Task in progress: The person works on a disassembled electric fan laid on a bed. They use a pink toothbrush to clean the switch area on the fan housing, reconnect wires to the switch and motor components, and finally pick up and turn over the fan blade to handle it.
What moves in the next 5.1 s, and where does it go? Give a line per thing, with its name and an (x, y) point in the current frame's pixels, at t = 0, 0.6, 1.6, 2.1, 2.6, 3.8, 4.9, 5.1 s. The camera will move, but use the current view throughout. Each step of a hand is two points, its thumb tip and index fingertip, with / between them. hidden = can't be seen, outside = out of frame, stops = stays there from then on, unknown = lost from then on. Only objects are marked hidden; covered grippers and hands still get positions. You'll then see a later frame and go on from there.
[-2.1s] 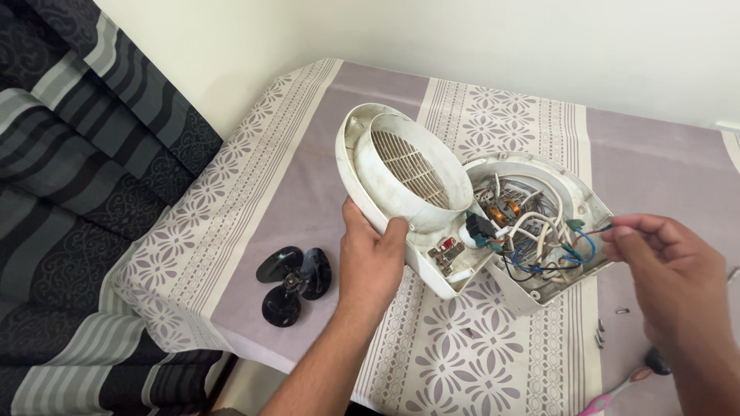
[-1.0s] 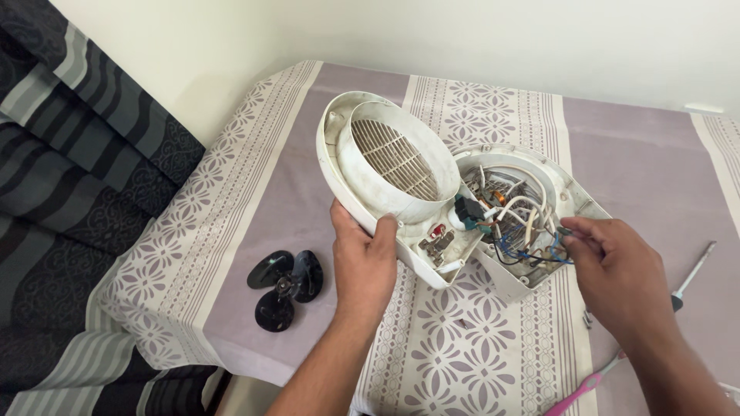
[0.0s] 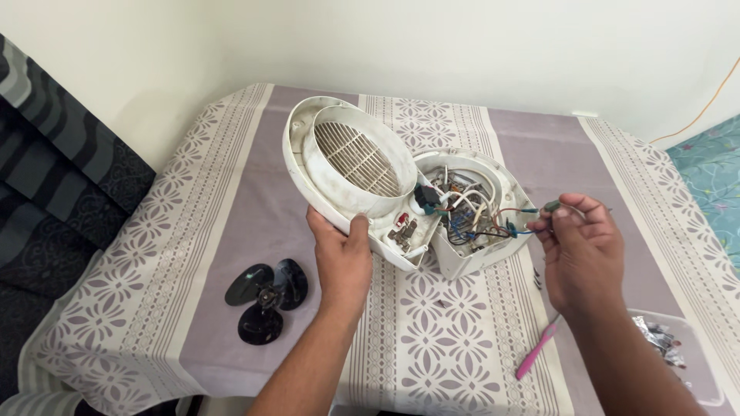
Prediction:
white fan front cover with grille: (358, 181) (355, 198) (361, 194) (369, 187) (371, 185) (372, 191) (367, 195) (366, 198)
blue wire with green connector: (530, 213) (483, 228) (423, 223) (419, 226) (420, 228) (430, 233) hidden hidden
left hand: (360, 218)/(321, 196) (358, 235)/(327, 217) (367, 240)/(340, 220) (373, 233)/(346, 211) (374, 231)/(344, 208) (371, 234)/(344, 213) (369, 235)/(342, 217) (369, 237)/(340, 220)
right hand: (560, 213)/(564, 200) (509, 222)/(510, 210) (431, 222)/(424, 219) (425, 225)/(417, 223) (426, 226)/(417, 225) (437, 244)/(416, 233) (411, 277)/(415, 225) (412, 276)/(414, 226)

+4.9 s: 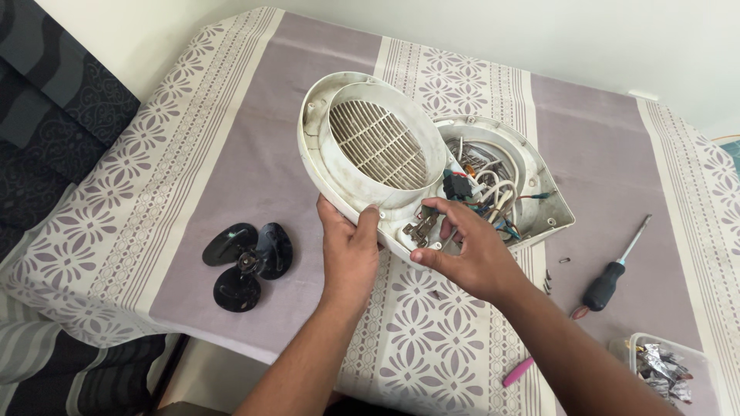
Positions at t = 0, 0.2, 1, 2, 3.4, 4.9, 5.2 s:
pale wire with teal connector: hidden hidden (506, 230) (596, 213) (622, 174) (467, 197) (460, 198)
right hand: (412, 263)/(426, 203) (414, 261)/(425, 204) (505, 239)/(513, 221) (609, 210)/(610, 202) (646, 161)/(644, 160) (465, 202)/(465, 195) (462, 208)/(461, 200)

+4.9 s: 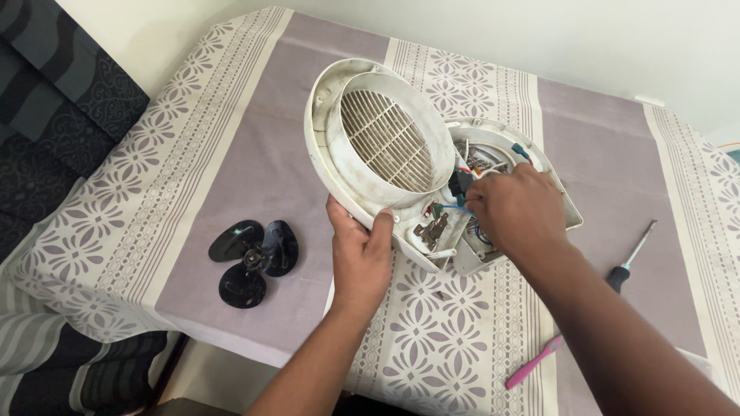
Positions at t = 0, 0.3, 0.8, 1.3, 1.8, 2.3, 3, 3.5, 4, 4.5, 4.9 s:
white fan front cover with grille: (387, 161) (391, 159) (391, 148) (386, 158) (385, 159) (390, 162) (396, 156) (397, 157) (408, 156) (394, 161) (392, 174)
pale wire with teal connector: (474, 199) (465, 200) (457, 217) (512, 167) (520, 158) (535, 136) (478, 159) (478, 166) (484, 170) (472, 168) (479, 165)
right hand: (472, 204)/(471, 197) (469, 210)/(468, 202) (468, 221)/(465, 214) (509, 171)/(505, 158) (524, 163)/(535, 149) (542, 132)/(532, 126) (484, 152)/(499, 167) (484, 159)/(499, 168) (491, 168)/(495, 171) (483, 182)/(472, 162) (479, 227)/(464, 170)

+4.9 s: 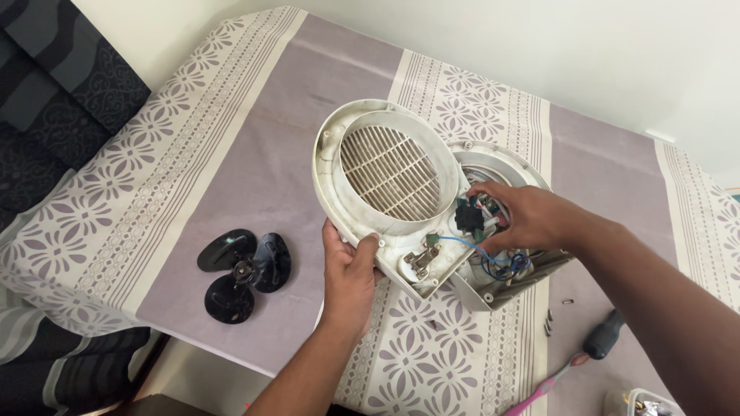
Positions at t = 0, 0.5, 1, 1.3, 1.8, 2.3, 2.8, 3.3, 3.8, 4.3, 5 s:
brown wire with teal connector: hidden hidden hidden (525, 216) (561, 247) (581, 259) (571, 241) (511, 237) (484, 231) (476, 236) (473, 233)
left hand: (374, 237)/(351, 208) (373, 237)/(353, 212) (383, 225)/(359, 195) (384, 224)/(358, 194) (381, 224)/(351, 195) (383, 223)/(353, 196) (385, 230)/(355, 203) (386, 232)/(357, 207) (388, 234)/(359, 206) stops
right hand: (481, 254)/(471, 193) (477, 256)/(471, 198) (486, 241)/(480, 187) (531, 199)/(511, 186) (574, 243)/(560, 213) (586, 273)/(576, 258) (581, 254)/(569, 242) (519, 247)/(517, 240) (493, 240)/(492, 232) (489, 247)/(482, 234) (487, 245)/(481, 233)

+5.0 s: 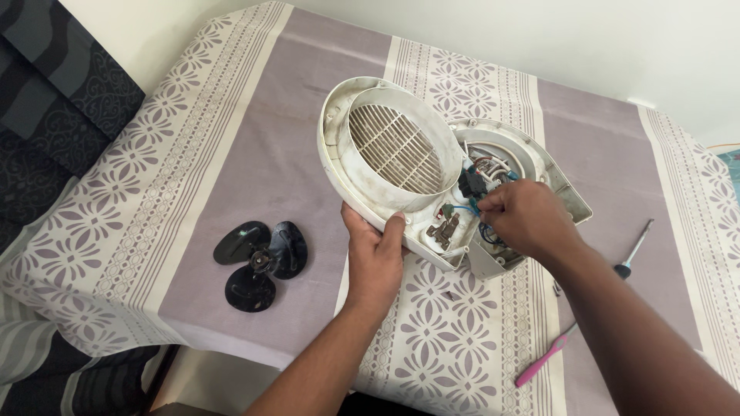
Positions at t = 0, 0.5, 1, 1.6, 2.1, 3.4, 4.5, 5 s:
brown wire with teal connector: (475, 207) (473, 205) (471, 205) (468, 200) (473, 197) (481, 191) (469, 196) (477, 213)
left hand: (398, 216)/(366, 190) (393, 218)/(364, 207) (388, 214)/(355, 205) (385, 204)/(356, 205) (388, 210)/(362, 211) (391, 208)/(372, 208) (396, 204)/(370, 207) (397, 203)/(373, 209)
right hand: (489, 218)/(482, 208) (487, 214)/(478, 206) (486, 212)/(477, 209) (486, 214)/(473, 207) (485, 205)/(479, 200) (496, 191)/(485, 188) (478, 187)/(472, 193) (486, 209)/(480, 212)

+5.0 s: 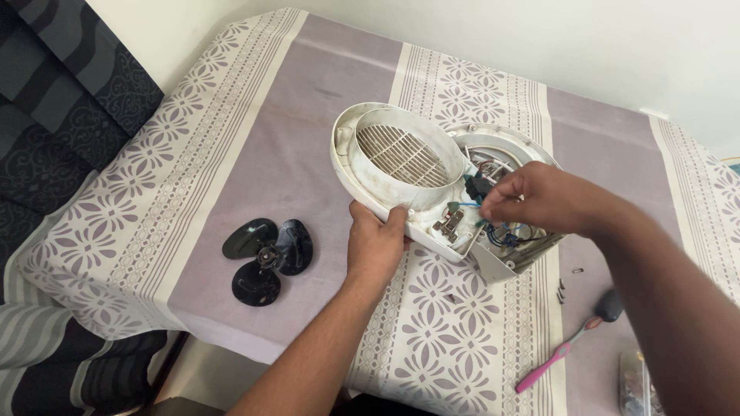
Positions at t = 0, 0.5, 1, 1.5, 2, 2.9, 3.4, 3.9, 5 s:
white fan front cover with grille: (406, 178) (406, 176) (409, 173) (407, 173) (407, 175) (404, 180) (400, 175) (379, 191) (350, 218)
brown wire with teal connector: (483, 218) (477, 210) (469, 204) (462, 205) (458, 207) (451, 210) (457, 196) stops
left hand: (403, 206)/(380, 211) (400, 206)/(380, 210) (393, 202)/(375, 201) (387, 202)/(371, 196) (383, 204)/(368, 197) (376, 209)/(365, 201) (379, 210)/(363, 199) (369, 234)/(348, 217) (357, 271)/(331, 258)
right hand: (491, 214)/(486, 218) (490, 208)/(481, 202) (481, 204)/(472, 197) (474, 209)/(465, 203) (466, 216)/(459, 209) (456, 222)/(447, 218) (541, 215)/(537, 201) (516, 245)/(514, 229) (492, 233)/(488, 216)

